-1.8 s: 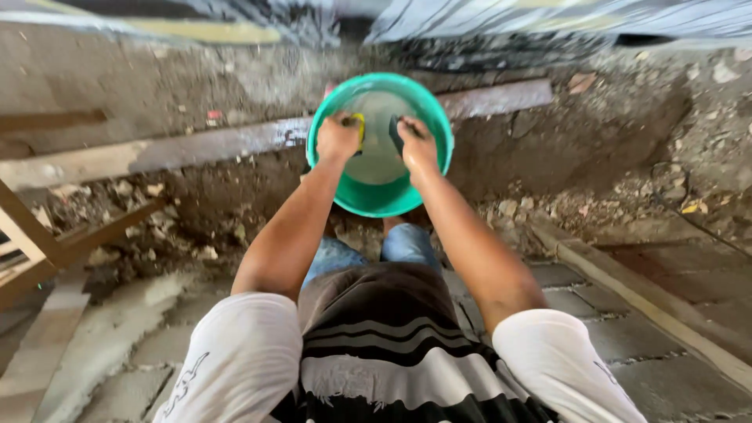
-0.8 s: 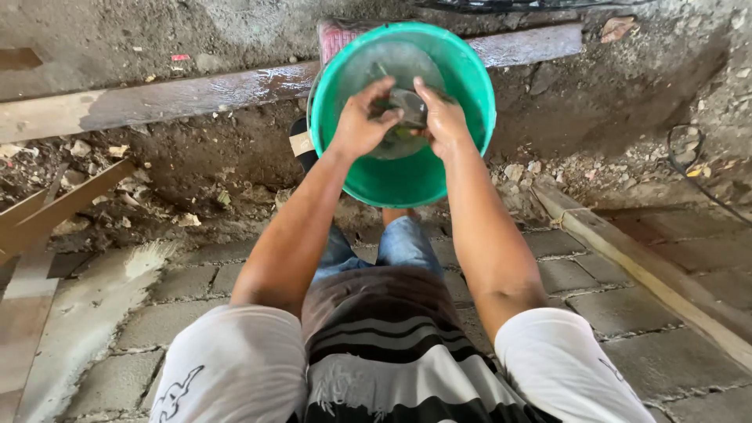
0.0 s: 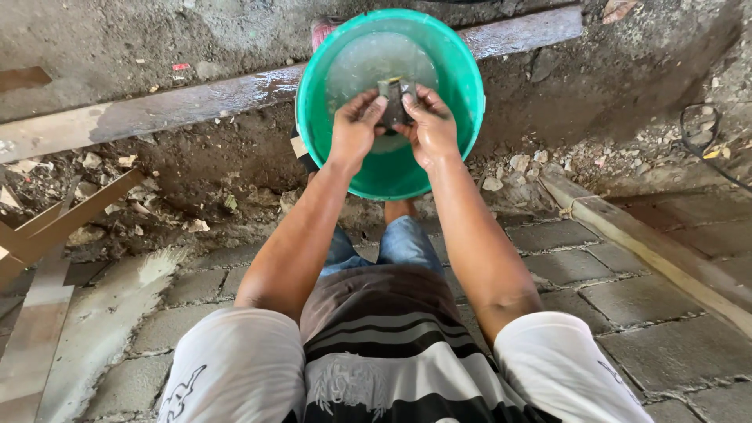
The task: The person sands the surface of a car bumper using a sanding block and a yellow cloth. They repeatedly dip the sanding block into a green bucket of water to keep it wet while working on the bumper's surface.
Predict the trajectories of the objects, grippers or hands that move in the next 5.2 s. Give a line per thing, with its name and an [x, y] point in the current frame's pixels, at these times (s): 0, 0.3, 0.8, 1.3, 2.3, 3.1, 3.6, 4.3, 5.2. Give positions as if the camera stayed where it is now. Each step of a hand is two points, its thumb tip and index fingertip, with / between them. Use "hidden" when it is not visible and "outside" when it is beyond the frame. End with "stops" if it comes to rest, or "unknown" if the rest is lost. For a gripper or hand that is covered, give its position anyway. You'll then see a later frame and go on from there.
yellow and grey cloth: hidden hidden hidden hidden hidden hidden [386, 108] [399, 130] [382, 76]
dark sanding block wrapped in sandpaper: [396, 102] [397, 99] [397, 102] [397, 98] [403, 104] [422, 94] [420, 92] hidden [404, 120]
left hand: [379, 101]/[375, 90] [383, 100]/[385, 100] [384, 100]/[387, 100] [397, 108]/[397, 109] [411, 120]/[401, 97] [400, 137]/[400, 119] [395, 146]/[380, 129] [396, 126]/[376, 115] [402, 77]/[366, 65]
right hand: [409, 96]/[409, 87] [401, 108]/[413, 80] [401, 125]/[411, 85] [404, 115]/[409, 91] [410, 97]/[410, 88] [420, 92]/[424, 91] [418, 93]/[421, 91] [417, 105]/[415, 98] [412, 101]/[415, 102]

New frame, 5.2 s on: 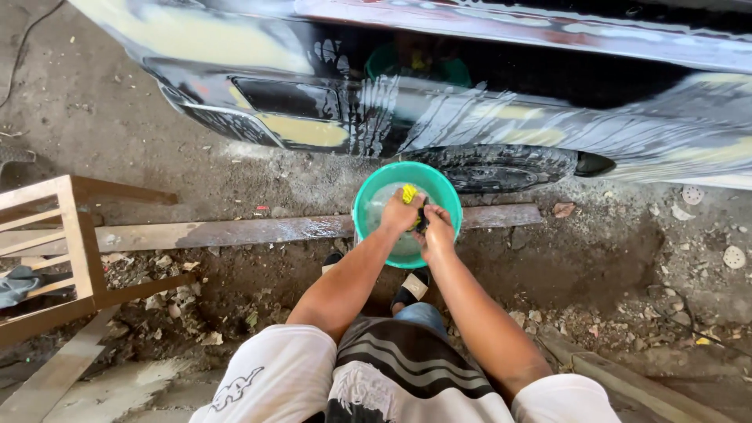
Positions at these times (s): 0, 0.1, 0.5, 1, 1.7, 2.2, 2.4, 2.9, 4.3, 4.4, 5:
yellow and grey cloth: [409, 195] [410, 200] [413, 204] [402, 167] [498, 56] [664, 88] [523, 80] [374, 60] [358, 64] [361, 65] [368, 70]
dark sanding block wrapped in sandpaper: [422, 219] [422, 220] [424, 221] [423, 210] [603, 89] [704, 129] [662, 103] [480, 71] [507, 85] [524, 84] [419, 79]
left hand: [421, 195]/[400, 189] [423, 197]/[411, 199] [417, 206]/[414, 193] [407, 162]/[402, 151] [496, 80]/[512, 63] [653, 132]/[667, 120] [515, 110]/[526, 92] [366, 88]/[381, 63] [355, 89]/[365, 57] [358, 88]/[365, 56] [365, 91]/[371, 62]
right hand: [428, 207]/[429, 208] [426, 208]/[425, 208] [424, 209]/[425, 211] [426, 204]/[428, 205] [583, 97]/[600, 91] [704, 124]/[723, 120] [642, 100]/[667, 90] [459, 88]/[471, 68] [489, 88]/[497, 73] [502, 85]/[516, 74] [408, 94]/[418, 79]

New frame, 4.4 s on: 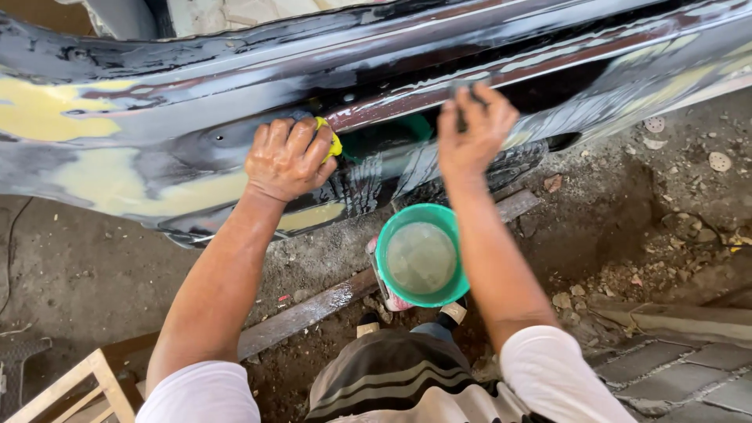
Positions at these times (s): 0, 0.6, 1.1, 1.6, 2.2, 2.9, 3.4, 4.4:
yellow and grey cloth: [325, 136] [334, 138] [335, 139] [339, 140] [340, 139] [339, 140] [345, 138] [398, 118]
dark sanding block wrapped in sandpaper: [468, 98] [379, 128] [441, 113] [484, 109] [386, 135] [453, 116] [405, 132] [460, 107]
left hand: [330, 155]/[327, 129] [337, 155]/[334, 131] [343, 158]/[340, 132] [344, 157]/[340, 133] [347, 156]/[342, 130] [347, 157]/[344, 132] [349, 155]/[346, 130] [403, 136]/[402, 111]
right hand: [449, 104]/[457, 92] [374, 143]/[378, 128] [426, 118]/[426, 109] [464, 116]/[472, 102] [370, 149]/[374, 131] [433, 123]/[440, 109] [391, 139]/[398, 131] [455, 114]/[459, 102]

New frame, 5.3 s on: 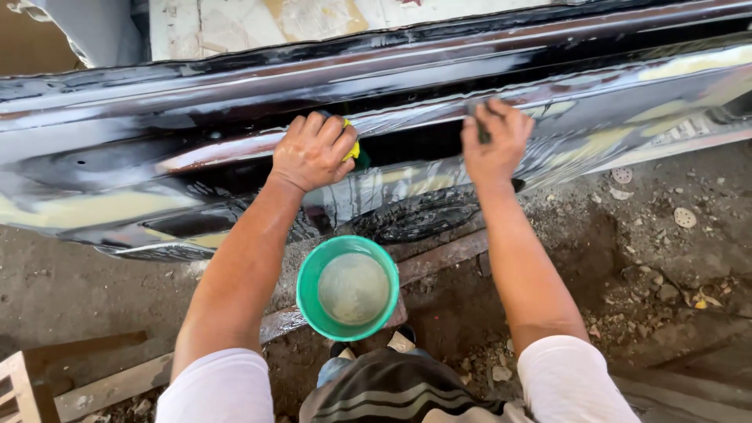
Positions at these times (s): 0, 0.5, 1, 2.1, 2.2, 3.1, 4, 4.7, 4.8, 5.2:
yellow and grey cloth: [348, 139] [351, 136] [369, 142] [422, 135] [438, 135] [483, 122] [489, 122] [491, 123] [492, 124] [491, 138]
dark sanding block wrapped in sandpaper: [483, 115] [474, 113] [457, 131] [532, 112] [478, 127] [568, 106] [593, 92] [546, 115] [599, 109] [591, 110]
left hand: [348, 163]/[351, 132] [353, 162]/[353, 131] [371, 160]/[372, 132] [419, 154]/[426, 126] [430, 148]/[436, 123] [477, 143]/[489, 115] [480, 142]/[494, 112] [484, 143]/[497, 113] [483, 145]/[494, 117] [483, 146]/[491, 126]
right hand: [453, 122]/[455, 112] [455, 120]/[463, 109] [446, 136]/[444, 122] [514, 117]/[519, 107] [468, 131]/[470, 120] [556, 112]/[563, 98] [570, 99]/[576, 87] [537, 124]/[542, 112] [589, 111]/[599, 99] [577, 108]/[587, 94]

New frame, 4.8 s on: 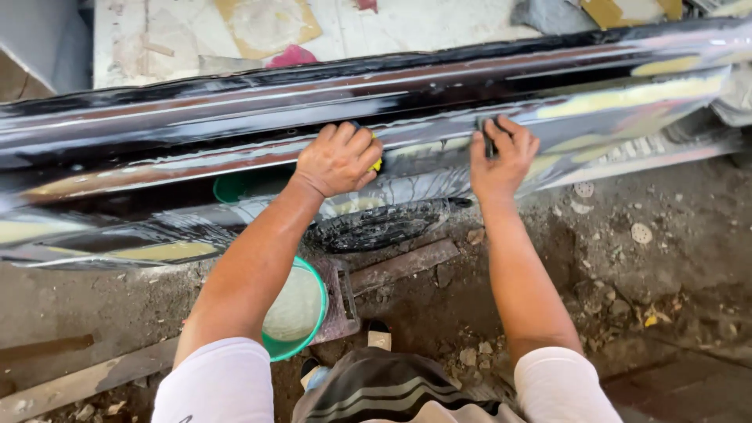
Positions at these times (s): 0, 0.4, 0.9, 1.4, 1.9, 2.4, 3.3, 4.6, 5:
yellow and grey cloth: [374, 154] [378, 166] [388, 164] [385, 163] [386, 155] stops
dark sanding block wrapped in sandpaper: [489, 134] [478, 136] [457, 142] [419, 156] [434, 145] [473, 143] [504, 127] [534, 118] [517, 123]
left hand: [369, 173]/[372, 147] [372, 174]/[374, 155] [383, 171]/[386, 154] [380, 173]/[385, 153] [382, 173]/[386, 149] stops
right hand: [480, 135]/[487, 124] [466, 133]/[471, 120] [446, 141]/[448, 132] [423, 155]/[429, 143] [430, 149]/[430, 134] [458, 148]/[461, 142] [491, 128]/[496, 116] [520, 115]/[524, 109] [505, 124]/[510, 116]

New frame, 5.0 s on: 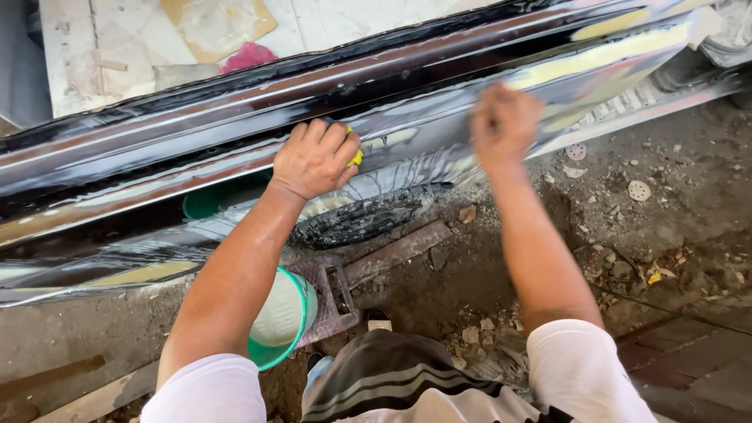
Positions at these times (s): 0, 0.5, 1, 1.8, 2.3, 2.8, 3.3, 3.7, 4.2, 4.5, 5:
yellow and grey cloth: [353, 147] [355, 148] [354, 144] [403, 118] [432, 102] [250, 171] [113, 218] [46, 241] [52, 237] [40, 240] [73, 226]
dark sanding block wrapped in sandpaper: [492, 105] [509, 99] [504, 93] [524, 121] [497, 104] [465, 98] [424, 107] [146, 202] [201, 187] [143, 202] [171, 200]
left hand: [353, 169]/[354, 140] [353, 168]/[353, 138] [354, 166]/[353, 137] [487, 109]/[493, 98] [419, 137]/[441, 112] [249, 188]/[260, 166] [111, 231]/[100, 211] [45, 250]/[36, 234] [65, 251]/[39, 230] [64, 255]/[31, 232] [89, 246]/[65, 223]
right hand: [479, 106]/[484, 98] [499, 100]/[506, 88] [480, 99]/[483, 89] [511, 116]/[519, 106] [485, 103]/[496, 90] [449, 101]/[461, 88] [410, 110]/[418, 101] [140, 215]/[129, 203] [192, 187]/[189, 176] [145, 216]/[136, 217] [170, 211]/[164, 216]

